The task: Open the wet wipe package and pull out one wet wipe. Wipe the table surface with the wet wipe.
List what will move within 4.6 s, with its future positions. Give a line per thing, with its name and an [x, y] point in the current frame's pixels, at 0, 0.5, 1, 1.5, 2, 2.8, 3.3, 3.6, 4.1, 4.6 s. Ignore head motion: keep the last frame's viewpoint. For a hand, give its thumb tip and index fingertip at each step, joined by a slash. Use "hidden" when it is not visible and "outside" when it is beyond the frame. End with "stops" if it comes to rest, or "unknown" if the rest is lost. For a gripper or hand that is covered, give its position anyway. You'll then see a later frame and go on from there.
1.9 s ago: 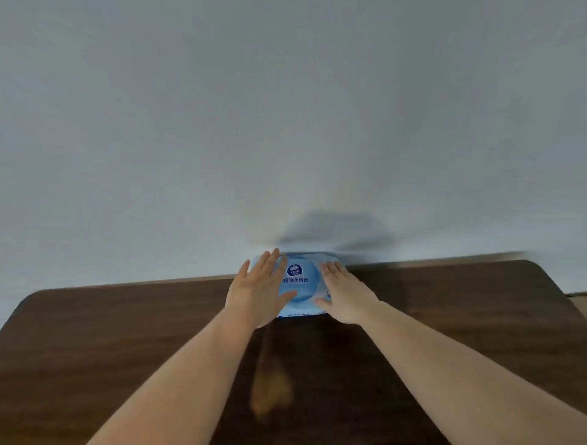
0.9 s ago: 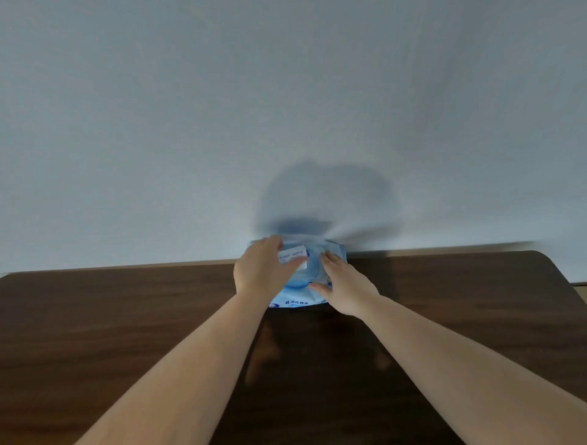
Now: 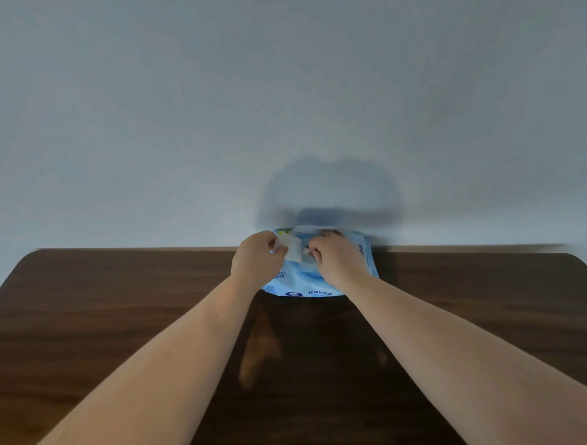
white wet wipe: [309, 252] [347, 249] [365, 253] [381, 268] [313, 319] [139, 353] [11, 356] [48, 356] [254, 340] [490, 340]
left hand: [280, 244]/[272, 254] [316, 234]/[307, 221] [342, 238]/[341, 239] [355, 255]/[356, 253] [268, 296]/[246, 268] [56, 442]/outside outside outside [189, 415]/[158, 367] [422, 389]/[391, 333]
right hand: [314, 245]/[315, 250] [370, 235]/[366, 239] [399, 226]/[390, 242] [388, 248]/[388, 240] [310, 353]/[310, 335] [115, 373]/[142, 324] outside/[13, 331] [21, 380]/[48, 329] [235, 357]/[256, 312] [475, 346]/[493, 318]

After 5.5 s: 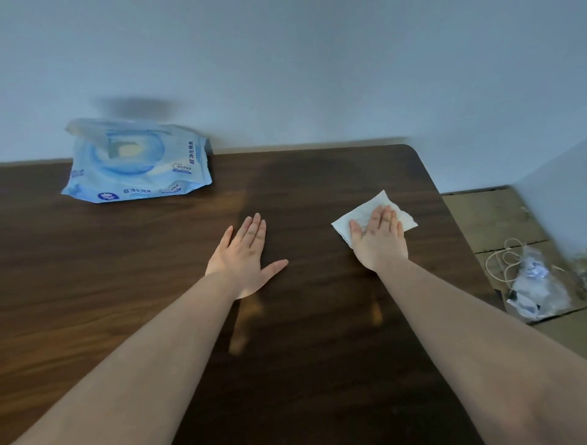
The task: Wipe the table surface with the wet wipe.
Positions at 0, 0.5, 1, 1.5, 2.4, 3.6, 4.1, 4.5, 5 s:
white wet wipe: [374, 221] [169, 238] outside outside outside [410, 230] [375, 274] [221, 299] outside
left hand: [286, 257]/[264, 216] [99, 297]/[61, 257] outside outside outside [291, 270]/[268, 226] [266, 296]/[248, 251] [90, 379]/[62, 321] outside
right hand: [353, 222]/[380, 206] [144, 252]/[169, 213] outside outside outside [389, 232]/[412, 215] [355, 280]/[379, 254] [197, 315]/[223, 269] outside

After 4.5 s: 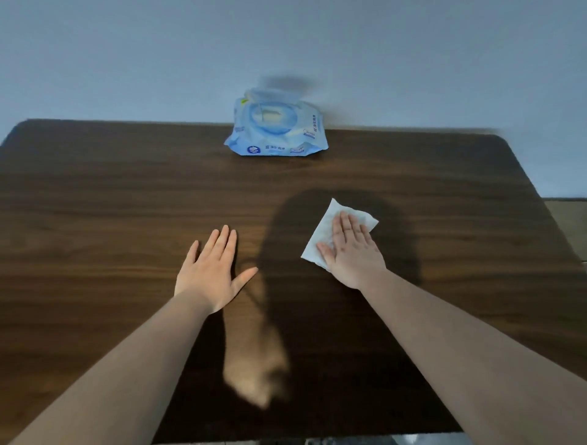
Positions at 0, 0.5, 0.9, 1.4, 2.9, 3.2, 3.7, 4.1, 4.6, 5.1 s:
white wet wipe: [337, 234] [149, 231] [32, 233] [36, 238] [515, 253] [490, 263] [303, 242] [159, 248] [18, 268] [9, 290]
left hand: [255, 264]/[234, 226] [93, 294]/[37, 272] [71, 293]/[38, 266] [83, 293]/[50, 269] [400, 282]/[374, 235] [393, 281]/[371, 236] [227, 300]/[199, 256] [51, 345]/outside [26, 348]/outside [40, 348]/outside
right hand: [320, 242]/[338, 213] [131, 245]/[146, 211] [12, 251]/[28, 215] [19, 256]/[25, 223] [494, 253]/[519, 239] [470, 264]/[494, 246] [287, 253]/[304, 223] [142, 266]/[159, 229] outside/[13, 249] outside

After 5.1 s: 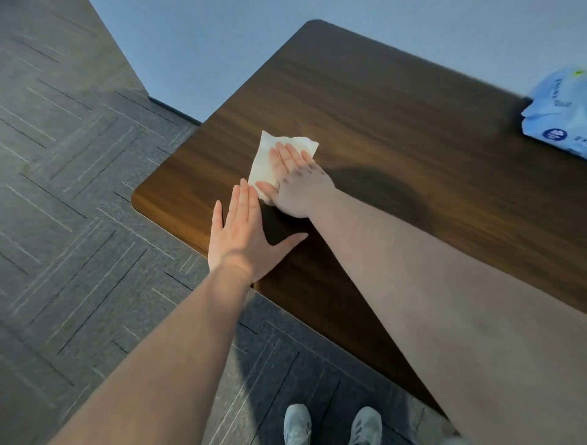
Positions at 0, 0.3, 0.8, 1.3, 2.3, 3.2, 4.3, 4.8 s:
white wet wipe: [281, 165] [340, 202] [559, 297] outside outside [322, 195] [523, 292] outside
left hand: [306, 229]/[252, 177] [319, 245]/[284, 193] [504, 324]/[468, 242] outside outside [328, 262]/[278, 204] [409, 299]/[380, 242] outside
right hand: [261, 180]/[274, 146] [321, 216]/[340, 180] [532, 303]/[563, 272] outside outside [303, 208]/[317, 173] [494, 300]/[518, 265] outside

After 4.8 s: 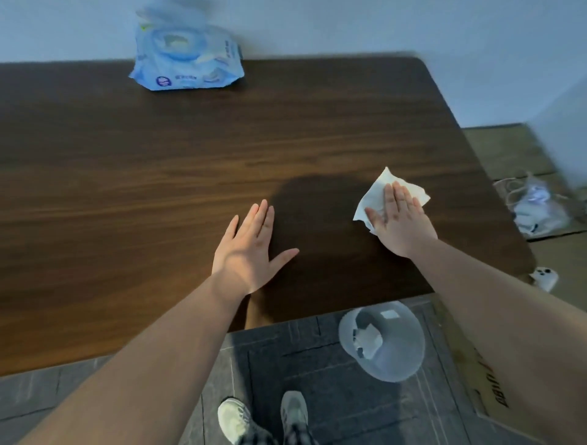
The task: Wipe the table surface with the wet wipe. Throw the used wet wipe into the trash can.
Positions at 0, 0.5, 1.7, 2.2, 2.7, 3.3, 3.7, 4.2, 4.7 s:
white wet wipe: [390, 201] [464, 214] [73, 272] outside outside [194, 263] [357, 244] [464, 236] [522, 271]
left hand: [296, 244]/[270, 201] [341, 244]/[316, 199] outside outside outside [128, 319]/[97, 251] [299, 281]/[280, 221] [431, 257]/[415, 206] [511, 259]/[501, 219]
right hand: [369, 209]/[389, 185] [442, 216]/[466, 199] [46, 298]/[71, 248] outside outside [172, 288]/[190, 236] [335, 255]/[357, 220] [442, 239]/[469, 217] [521, 279]/[528, 257]

